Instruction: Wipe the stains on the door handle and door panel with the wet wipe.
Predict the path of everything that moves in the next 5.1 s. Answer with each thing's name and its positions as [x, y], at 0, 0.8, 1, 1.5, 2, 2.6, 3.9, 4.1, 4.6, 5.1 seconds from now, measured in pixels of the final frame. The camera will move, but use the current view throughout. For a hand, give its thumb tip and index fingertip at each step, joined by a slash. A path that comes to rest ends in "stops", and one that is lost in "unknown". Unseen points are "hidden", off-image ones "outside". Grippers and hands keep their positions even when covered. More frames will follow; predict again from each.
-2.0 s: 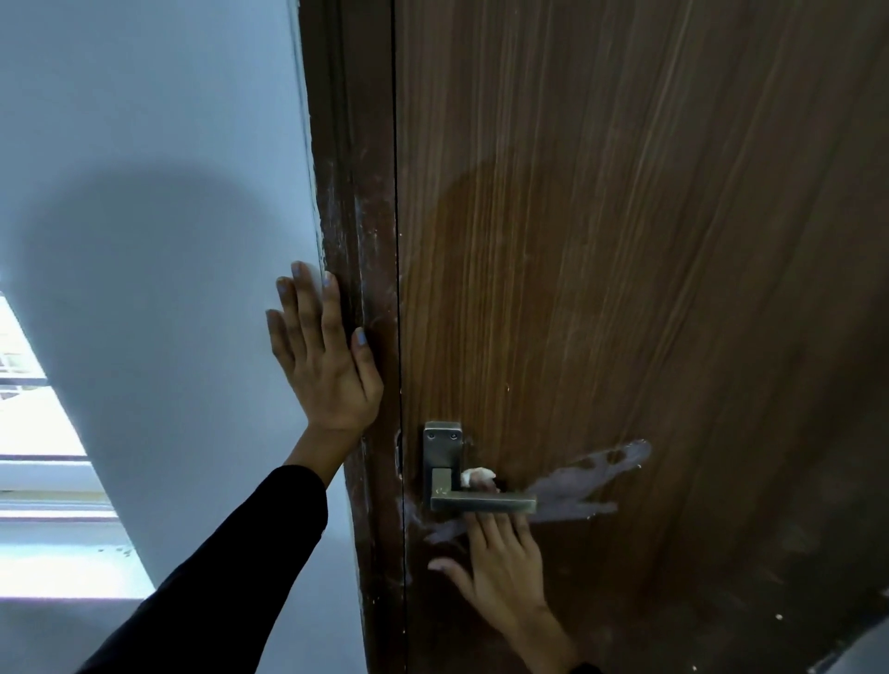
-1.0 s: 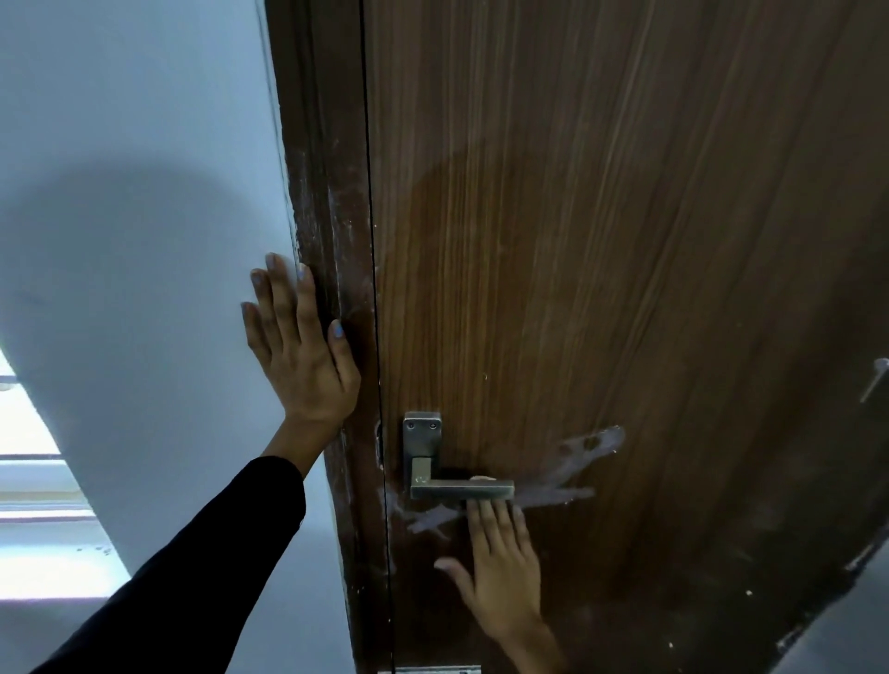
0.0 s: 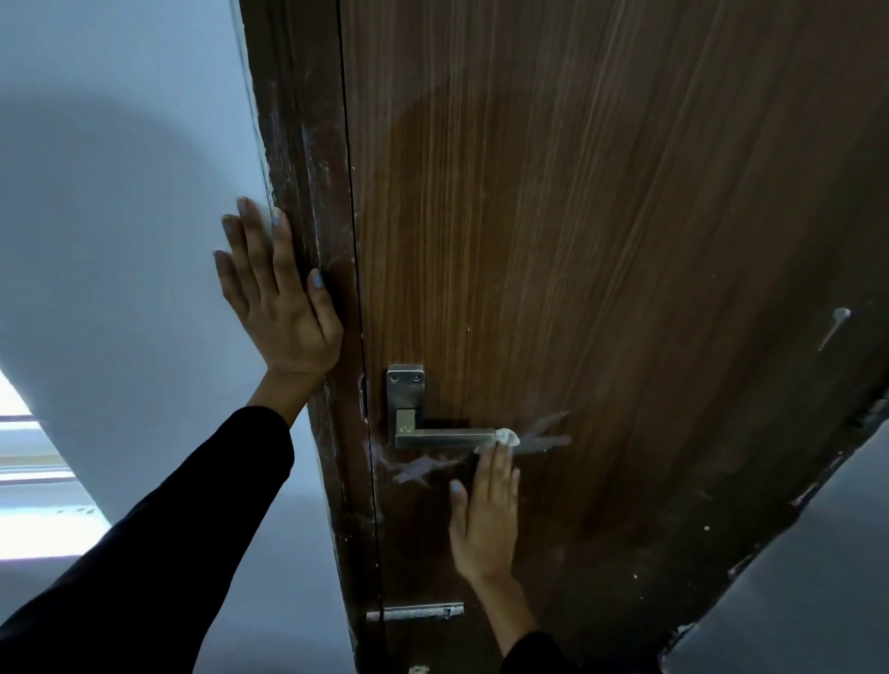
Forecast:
white wet wipe: [506, 439] [575, 443] [456, 458] [401, 482] [395, 483] [362, 406] [536, 430] [514, 425] [551, 409] [556, 400]
left hand: [309, 261]/[269, 207] [310, 259]/[269, 210] [312, 266]/[270, 215] [327, 377]/[299, 331] [321, 411]/[301, 357] [296, 417]/[298, 360] [317, 430]/[301, 362] [316, 432]/[299, 361] [325, 393]/[293, 344] [314, 276]/[261, 232]
right hand: [458, 478]/[490, 440] [530, 451]/[569, 441] [414, 493]/[448, 455] [354, 520]/[393, 480] [346, 506]/[393, 483] [304, 443]/[355, 409] [488, 443]/[532, 428] [476, 446]/[517, 424] [513, 432]/[550, 408] [525, 437]/[554, 402]

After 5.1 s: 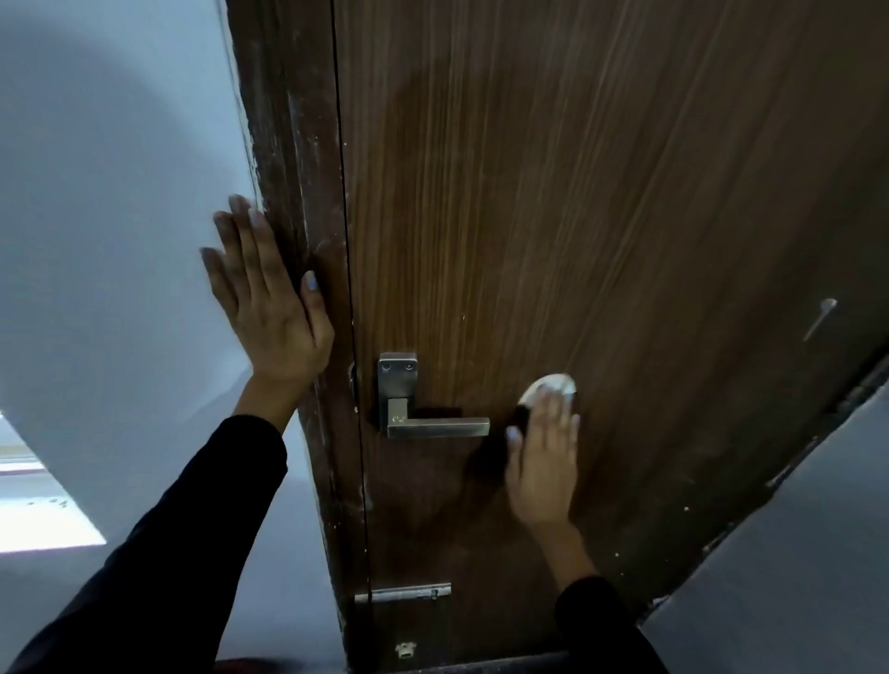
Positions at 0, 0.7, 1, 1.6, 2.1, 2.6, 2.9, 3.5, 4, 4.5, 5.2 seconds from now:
white wet wipe: [549, 388] [415, 444] [372, 514] [357, 478] [355, 410] [354, 341] [414, 320] [366, 343] [377, 342] [449, 328] [399, 290]
left hand: [301, 258]/[243, 209] [301, 293]/[254, 243] [310, 325]/[274, 271] [308, 333]/[281, 280] [296, 332]/[276, 277] [295, 319]/[275, 263] [297, 239]/[247, 168] [304, 241]/[259, 173] [304, 244]/[261, 177] [301, 253]/[262, 190] [303, 272]/[262, 208]
right hand: [517, 424]/[546, 389] [376, 496]/[410, 448] [360, 593]/[379, 529] [320, 527]/[353, 485] [314, 484]/[336, 414] [316, 421]/[345, 352] [380, 379]/[401, 329] [393, 377]/[370, 347] [399, 383]/[379, 343] [453, 365]/[448, 331] [407, 317]/[403, 289]

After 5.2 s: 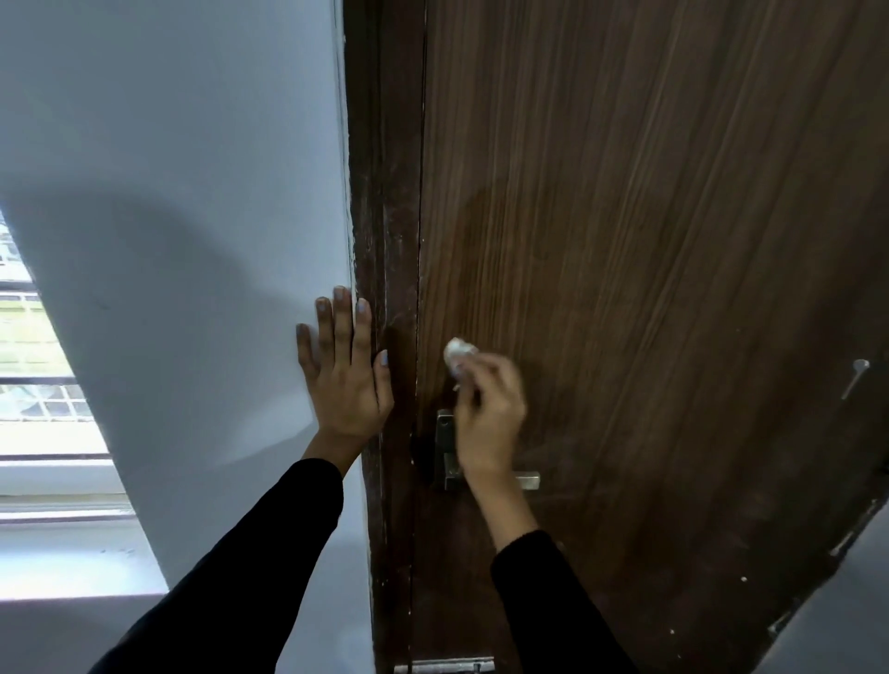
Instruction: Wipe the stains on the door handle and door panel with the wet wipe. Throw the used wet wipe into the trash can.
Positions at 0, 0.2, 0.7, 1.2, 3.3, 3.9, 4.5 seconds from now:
white wet wipe: [458, 356] [526, 359] [405, 352] [395, 299] [467, 532] [444, 509] outside
left hand: [379, 341]/[351, 291] [378, 345]/[353, 294] [376, 347]/[354, 294] [374, 347]/[351, 294] [371, 347]/[340, 301] [378, 355]/[353, 308] outside
right hand: [465, 379]/[462, 355] [530, 374]/[532, 354] [415, 369]/[401, 351] [404, 324]/[393, 304] [456, 563]/[468, 536] [443, 517]/[447, 502] outside

